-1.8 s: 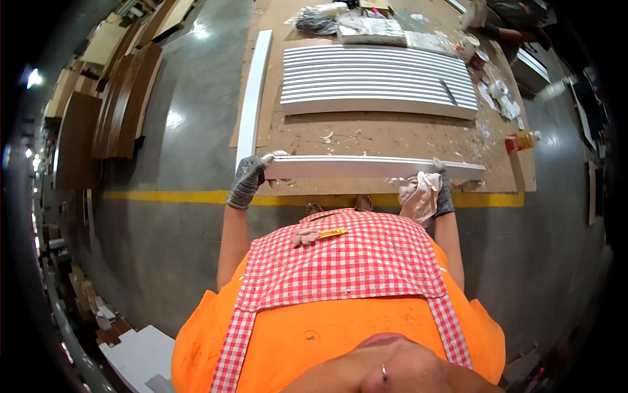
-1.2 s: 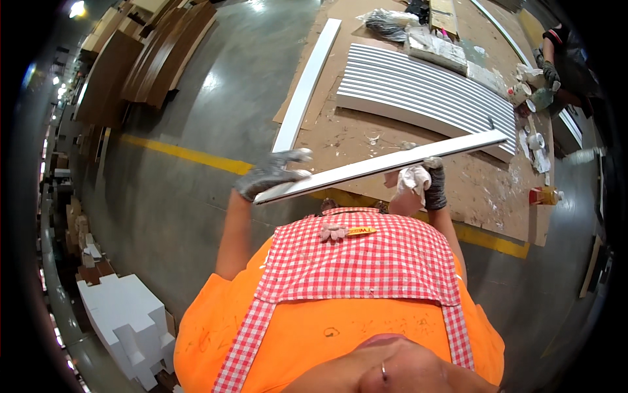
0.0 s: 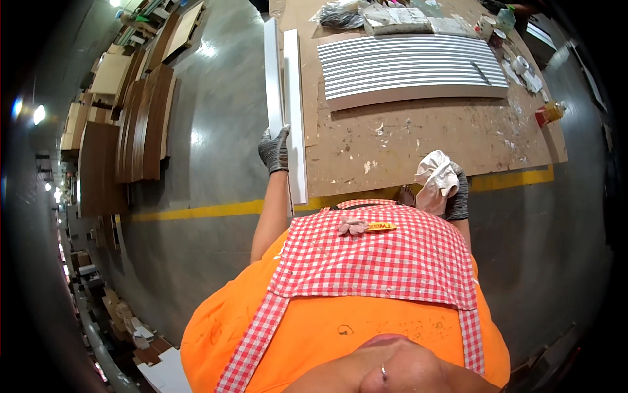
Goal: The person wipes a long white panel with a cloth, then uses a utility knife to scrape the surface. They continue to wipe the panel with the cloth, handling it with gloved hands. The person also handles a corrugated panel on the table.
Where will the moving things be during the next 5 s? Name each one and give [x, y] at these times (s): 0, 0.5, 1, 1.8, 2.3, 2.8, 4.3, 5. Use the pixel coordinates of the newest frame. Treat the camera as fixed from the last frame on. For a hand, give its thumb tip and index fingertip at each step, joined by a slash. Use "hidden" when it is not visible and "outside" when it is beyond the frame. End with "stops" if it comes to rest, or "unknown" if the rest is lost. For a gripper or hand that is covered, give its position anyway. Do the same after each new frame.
long white panel strip: [275, 103] [275, 114] [290, 115] [290, 117] [290, 116] [290, 109] [294, 131] [294, 142]
crumpled white cloth: [436, 180] [426, 177] [429, 188] [428, 186] [398, 153] [386, 139] stops
utility knife blade: [481, 73] [481, 73] [481, 73] [481, 73] [481, 73] [481, 73] [316, 160] [306, 182]
left hand: [287, 126]/[274, 130] [282, 120]/[288, 119] [292, 115]/[286, 111] [287, 146]/[285, 152] [302, 193]/[280, 183] [300, 189]/[272, 186] [309, 187]/[284, 181] [312, 187]/[287, 176]
right hand: [450, 168]/[441, 162] [446, 165]/[433, 159] [446, 177]/[441, 170] [444, 175]/[436, 169] [404, 131]/[401, 126] [435, 101]/[436, 95] [325, 162]/[321, 155] [320, 190]/[316, 181]

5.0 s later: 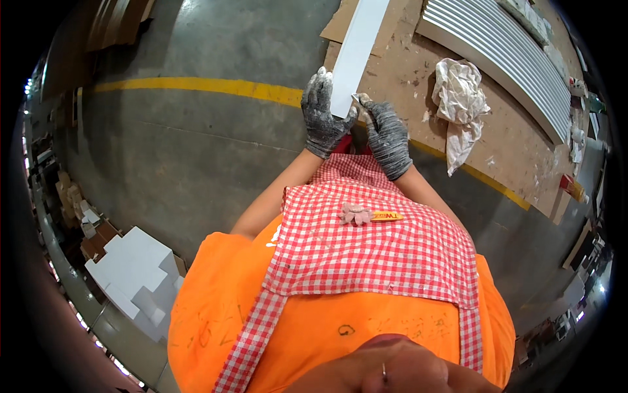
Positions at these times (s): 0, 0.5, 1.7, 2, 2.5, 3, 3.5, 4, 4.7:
utility knife blade: [358, 99] [355, 100] [364, 73] [363, 78] [365, 68] [370, 51] [367, 50] [367, 52] [376, 33]
right hand: [366, 114]/[364, 101] [364, 120]/[360, 108] [368, 97]/[368, 78] [370, 103]/[369, 86] [372, 91]/[372, 72] [374, 76]/[374, 57] [374, 71]/[373, 56] [376, 69]/[374, 56] [383, 51]/[381, 36]

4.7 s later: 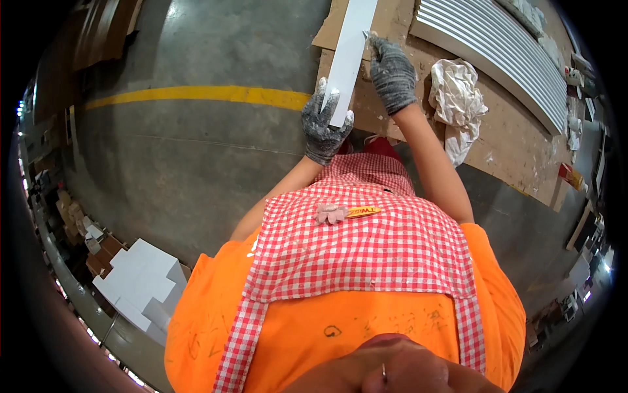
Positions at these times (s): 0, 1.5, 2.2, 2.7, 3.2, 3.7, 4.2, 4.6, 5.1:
long white panel strip: [351, 45] [352, 36] [359, 6] [358, 4] [351, 9] [344, 23] [349, 24] stops
utility knife blade: [367, 35] outside [327, 96] [349, 62] [340, 64] [339, 81] [342, 101] [343, 108] [345, 99]
left hand: [349, 111]/[336, 91] [349, 112]/[336, 92] [342, 107]/[299, 84] [314, 88]/[311, 76] [324, 80]/[319, 70] [321, 77]/[312, 64] [354, 39]/[331, 22] [352, 40]/[332, 24] [356, 40]/[339, 27]
right hand: [376, 54]/[372, 38] [398, 1]/outside [346, 87]/[331, 84] [367, 64]/[357, 62] [360, 61]/[353, 57] [359, 79]/[356, 80] [359, 100]/[359, 100] [362, 102]/[362, 102] [361, 110]/[364, 103]

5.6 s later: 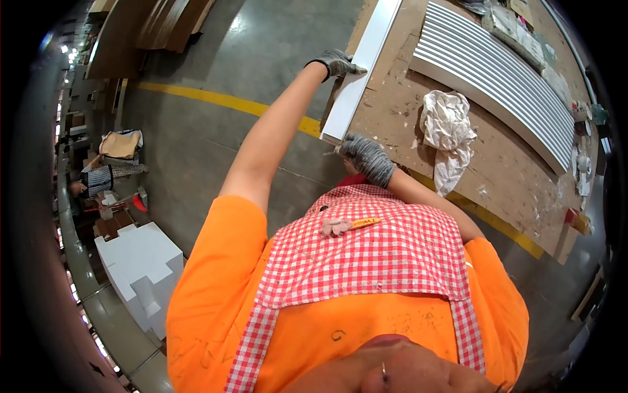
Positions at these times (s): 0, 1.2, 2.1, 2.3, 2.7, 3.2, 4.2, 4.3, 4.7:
utility knife blade: [332, 152] [352, 98] [339, 123] [338, 123] [339, 123] [362, 121] [353, 92] [354, 86] [353, 91]
left hand: [365, 72]/[353, 65] [366, 71]/[356, 64] [366, 74]/[355, 64] [366, 72]/[355, 64] [364, 74]/[353, 63] [367, 86]/[342, 56] [349, 141]/[327, 104] unknown
right hand: [348, 154]/[341, 151] [368, 105]/[363, 99] [352, 129]/[346, 122] [350, 131]/[345, 124] [350, 129]/[346, 122] [374, 128]/[367, 122] [365, 94]/[360, 86] [364, 91]/[361, 84] [363, 97]/[357, 91]

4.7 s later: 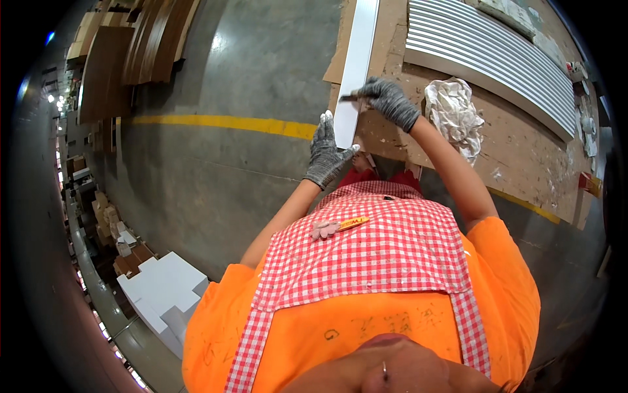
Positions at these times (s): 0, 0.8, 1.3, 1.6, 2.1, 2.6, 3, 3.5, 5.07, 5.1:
long white panel strip: [356, 62] [359, 63] [359, 63] [359, 63] [359, 63] [374, 37] [368, 36] [357, 39] [346, 28] [346, 28]
utility knife blade: [350, 97] [356, 98] [343, 135] [341, 126] [352, 139] [414, 158] [507, 185] [530, 176] [518, 168] [518, 167]
right hand: [361, 101]/[354, 96] [364, 101]/[358, 94] [355, 139]/[351, 131] [351, 134]/[346, 130] [352, 139]/[346, 135] [391, 143]/[387, 134] [455, 161]/[452, 150] [497, 155]/[496, 146] stops

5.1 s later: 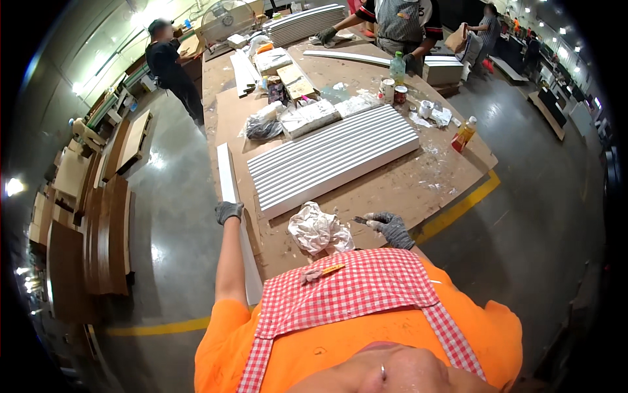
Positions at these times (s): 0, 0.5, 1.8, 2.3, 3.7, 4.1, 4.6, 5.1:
crumpled white cloth: [318, 230] [318, 230] [318, 230] [318, 230] [321, 232] [324, 223] [414, 172] [424, 165]
utility knife blade: [360, 220] [383, 203] [349, 134] [355, 103] stops
long white panel strip: [346, 176] [346, 176] [346, 176] [346, 176] [346, 176] [346, 176] [346, 176] [348, 188]
left hand: [240, 205]/[226, 206] [259, 249]/[259, 246] [302, 272]/[307, 282] [301, 294]/[311, 303] [308, 229]/[317, 222] [320, 220]/[328, 215] [265, 219]/[266, 218] [273, 224]/[265, 220]
right hand: [369, 223]/[368, 218] [390, 207]/[387, 203] [358, 139]/[355, 136] [361, 104]/[359, 103] [331, 234]/[316, 219] [329, 232]/[314, 209] [415, 158]/[415, 151] [425, 150]/[421, 149]

